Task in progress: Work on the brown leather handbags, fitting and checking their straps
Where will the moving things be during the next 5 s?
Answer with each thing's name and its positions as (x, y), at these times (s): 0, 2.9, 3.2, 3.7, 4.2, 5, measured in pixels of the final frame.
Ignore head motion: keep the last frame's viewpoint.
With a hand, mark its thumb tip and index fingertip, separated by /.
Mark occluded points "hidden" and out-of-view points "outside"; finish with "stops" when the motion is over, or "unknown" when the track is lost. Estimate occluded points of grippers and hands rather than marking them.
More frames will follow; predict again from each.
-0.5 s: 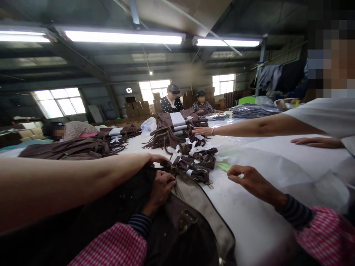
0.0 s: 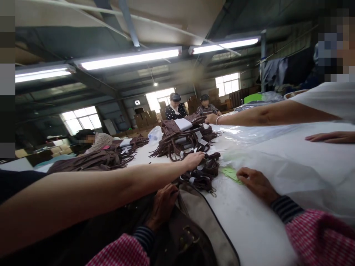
left hand: (178, 193)/(178, 196) (208, 178)/(207, 173) (207, 182)/(205, 179) (208, 179)/(208, 184) (184, 193)/(183, 195) (182, 194)/(182, 194)
right hand: (239, 176)/(239, 179) (251, 182)/(256, 188) (267, 181)/(273, 191) (273, 226)/(288, 236) (262, 222)/(259, 221) (281, 231)/(260, 233)

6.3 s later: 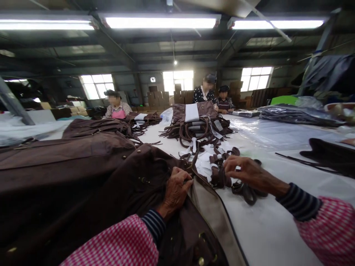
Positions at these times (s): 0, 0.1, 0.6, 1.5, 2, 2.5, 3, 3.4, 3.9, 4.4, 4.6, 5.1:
folded brown strap with white band: hidden hidden hidden (260, 218) (262, 219) (264, 214) (257, 214) (257, 214) (257, 214) (254, 213) (250, 211) (247, 212)
right hand: (228, 173)/(230, 177) (220, 183)/(220, 187) (216, 178)/(216, 184) (319, 253)/(329, 260) (266, 211)/(271, 217) (261, 200)/(265, 203) (243, 190)/(248, 192) (266, 204)/(276, 212) (262, 195)/(264, 202) (248, 200)/(250, 203) (230, 193)/(235, 194) (245, 199)/(255, 207)

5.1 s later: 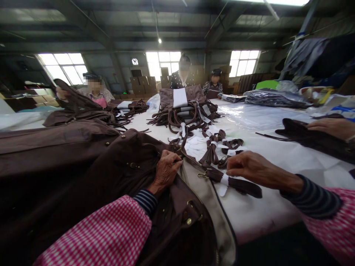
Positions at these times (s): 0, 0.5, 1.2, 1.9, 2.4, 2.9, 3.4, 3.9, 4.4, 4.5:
folded brown strap with white band: (228, 181) (226, 182) (224, 185) (220, 184) (221, 188) (213, 182) (204, 184) stops
right hand: (226, 172)/(234, 177) (226, 166)/(223, 172) (214, 176)/(212, 178) (214, 176)/(209, 176) (212, 169)/(211, 173) (192, 163)/(195, 167) (182, 163)/(185, 167) stops

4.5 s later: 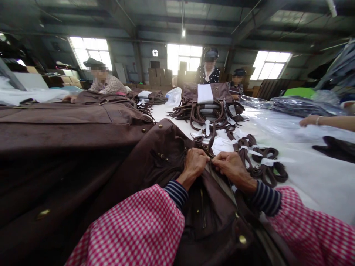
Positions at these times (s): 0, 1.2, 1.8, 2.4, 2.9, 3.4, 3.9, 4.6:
brown leather handbag with beige lining: (221, 218) (212, 212) (212, 195) (215, 192) (214, 191) (224, 183) (227, 182) (219, 196)
folded brown strap with white band: (237, 191) (233, 190) (229, 188) (234, 186) (237, 186) (243, 184) (242, 184) (244, 187)
left hand: (208, 159)/(209, 161) (208, 163)/(211, 164) (206, 160)/(208, 160) (208, 159)/(207, 161) (209, 158)/(206, 160) (213, 143)/(209, 149) (217, 150)/(213, 152) (220, 152)/(217, 145)
right hand: (213, 162)/(214, 167) (215, 164)/(213, 167) (211, 162)/(210, 163) (214, 162)/(213, 163) (214, 161)/(214, 156) (218, 158)/(217, 160) (222, 150)/(216, 155) (226, 149)/(222, 154)

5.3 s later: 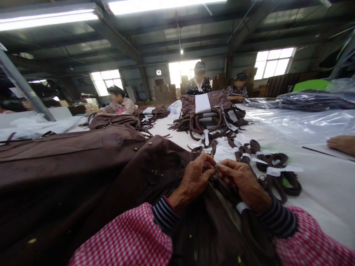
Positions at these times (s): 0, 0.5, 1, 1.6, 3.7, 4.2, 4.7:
brown leather handbag with beige lining: (211, 228) (210, 227) (209, 228) (213, 222) (208, 228) (211, 206) (210, 194)
left hand: (214, 172)/(215, 165) (213, 172)/(215, 167) (212, 173)/(215, 167) (210, 175)/(215, 173) (217, 161)/(211, 160) (218, 150)/(210, 150) (217, 141)/(212, 145)
right hand: (217, 165)/(219, 175) (216, 166)/(219, 177) (216, 166)/(219, 177) (212, 170)/(218, 178) unknown

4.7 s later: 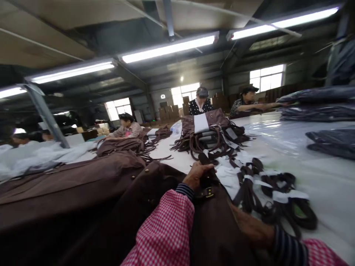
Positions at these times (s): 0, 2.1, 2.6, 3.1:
brown leather handbag with beige lining: (214, 229) (216, 253) outside outside
left hand: (217, 164)/(213, 167) (202, 160)/(199, 166) unknown
right hand: (223, 225)/(209, 217) (252, 203)/(253, 207) (240, 205)/(239, 208) (264, 245)/(270, 258)

